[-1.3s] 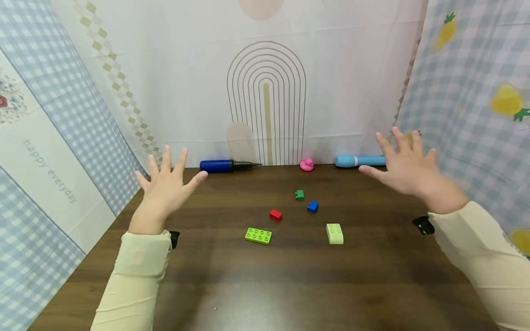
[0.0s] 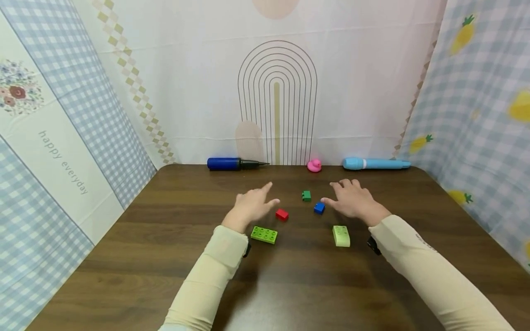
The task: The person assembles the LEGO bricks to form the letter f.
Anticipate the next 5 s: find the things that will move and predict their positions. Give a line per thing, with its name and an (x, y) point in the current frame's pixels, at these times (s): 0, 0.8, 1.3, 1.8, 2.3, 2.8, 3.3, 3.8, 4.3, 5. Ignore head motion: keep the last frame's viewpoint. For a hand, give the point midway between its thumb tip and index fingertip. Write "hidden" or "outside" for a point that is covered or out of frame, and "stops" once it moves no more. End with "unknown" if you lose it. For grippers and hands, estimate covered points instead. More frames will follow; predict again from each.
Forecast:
small red brick: (282, 214) (284, 217) (288, 221) (292, 224) (293, 235) (295, 241) (294, 243) stops
small blue brick: (320, 208) (318, 208) (318, 208) (320, 205) (320, 211) (313, 215) (310, 221) (300, 233) (295, 237) (295, 238)
left hand: (278, 190) (286, 210) (290, 215) (291, 224) (292, 234) (293, 243) stops
right hand: (328, 190) (319, 206) (319, 209) (319, 206) (319, 214) (315, 220) (313, 224) (302, 235) (297, 239) (297, 240)

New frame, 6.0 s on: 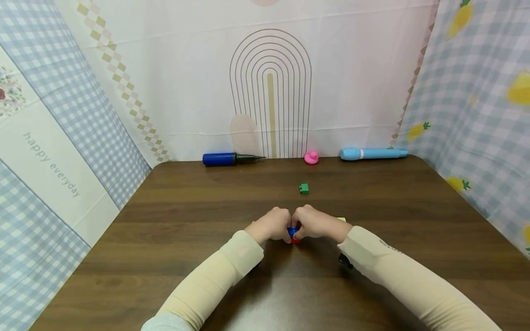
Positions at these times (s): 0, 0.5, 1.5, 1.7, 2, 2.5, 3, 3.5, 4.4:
small red brick: (296, 241) (296, 243) (296, 241) (295, 243) (293, 245) (295, 244) (282, 246) (269, 248) (276, 250)
small blue brick: (292, 233) (294, 233) (295, 234) (293, 235) (291, 237) (292, 238) (282, 240) (267, 240) (274, 240)
flat lime green plate: (252, 230) (252, 230) (252, 230) (252, 230) (252, 230) (252, 230) (252, 230) (263, 237) (268, 227)
left hand: (290, 239) (291, 240) (291, 239) (290, 240) (287, 243) (290, 248) (285, 244) (271, 245) (274, 246)
right hand: (295, 236) (296, 237) (303, 224) (300, 221) (289, 219) (281, 217) (281, 220) (269, 228) (283, 228)

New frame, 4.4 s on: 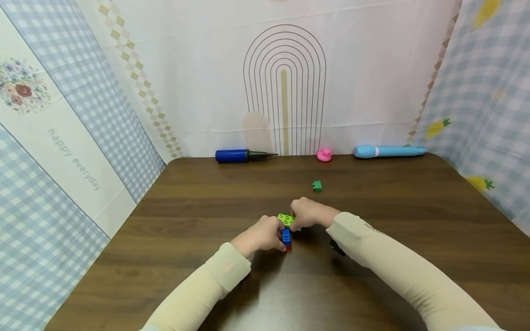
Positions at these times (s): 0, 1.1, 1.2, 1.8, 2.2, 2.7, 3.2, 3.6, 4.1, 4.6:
small red brick: (288, 247) (299, 244) stops
small blue brick: (287, 237) (297, 238) (297, 238) (299, 239) stops
flat lime green plate: (287, 221) (302, 226) (301, 226) (299, 228) (300, 229) (300, 230) (299, 229) (299, 229) (304, 229) (304, 230)
left hand: (286, 243) (298, 233) stops
right hand: (295, 225) (309, 230) (307, 231) (305, 232) (305, 234) (307, 236) (308, 236) (308, 235) (308, 215) (314, 202)

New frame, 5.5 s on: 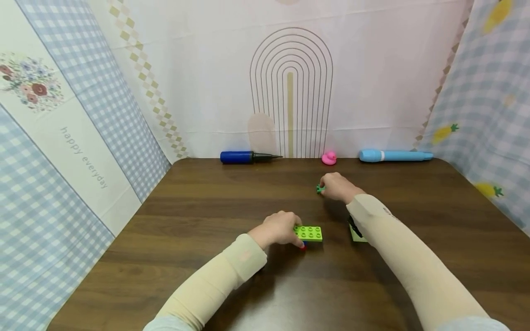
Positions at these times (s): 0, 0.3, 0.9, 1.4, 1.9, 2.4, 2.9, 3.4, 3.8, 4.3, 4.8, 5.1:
small dark green brick: (320, 189) (319, 190) (318, 198) (318, 204) (319, 203) (316, 208) (312, 218) (305, 224) stops
right hand: (323, 191) (323, 193) (321, 200) (321, 206) (320, 207) (316, 209) (312, 222) (304, 229) stops

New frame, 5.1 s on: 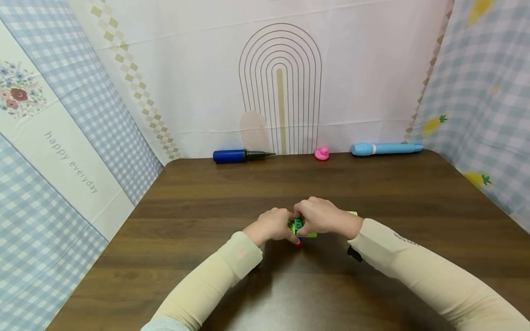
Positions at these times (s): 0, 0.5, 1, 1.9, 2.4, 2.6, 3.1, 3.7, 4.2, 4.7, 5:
pale green curved brick: (353, 213) (353, 213) (353, 213) (353, 213) (353, 213) (345, 225) (348, 224) (336, 205) (325, 204) (318, 208) (312, 211)
right hand: (298, 228) (300, 222) (315, 212) (334, 210) (343, 211) (349, 213) (351, 219) (339, 200) (329, 199) (325, 199) (320, 204)

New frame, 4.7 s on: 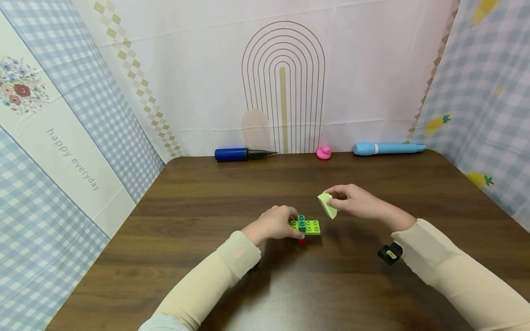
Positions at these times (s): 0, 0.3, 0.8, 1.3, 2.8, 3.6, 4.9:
pale green curved brick: (328, 205) (323, 208) (310, 214) (308, 216) (306, 218) (305, 218) (311, 214)
right hand: (328, 199) (322, 203) (308, 212) (304, 216) (308, 224) (306, 224) (314, 216)

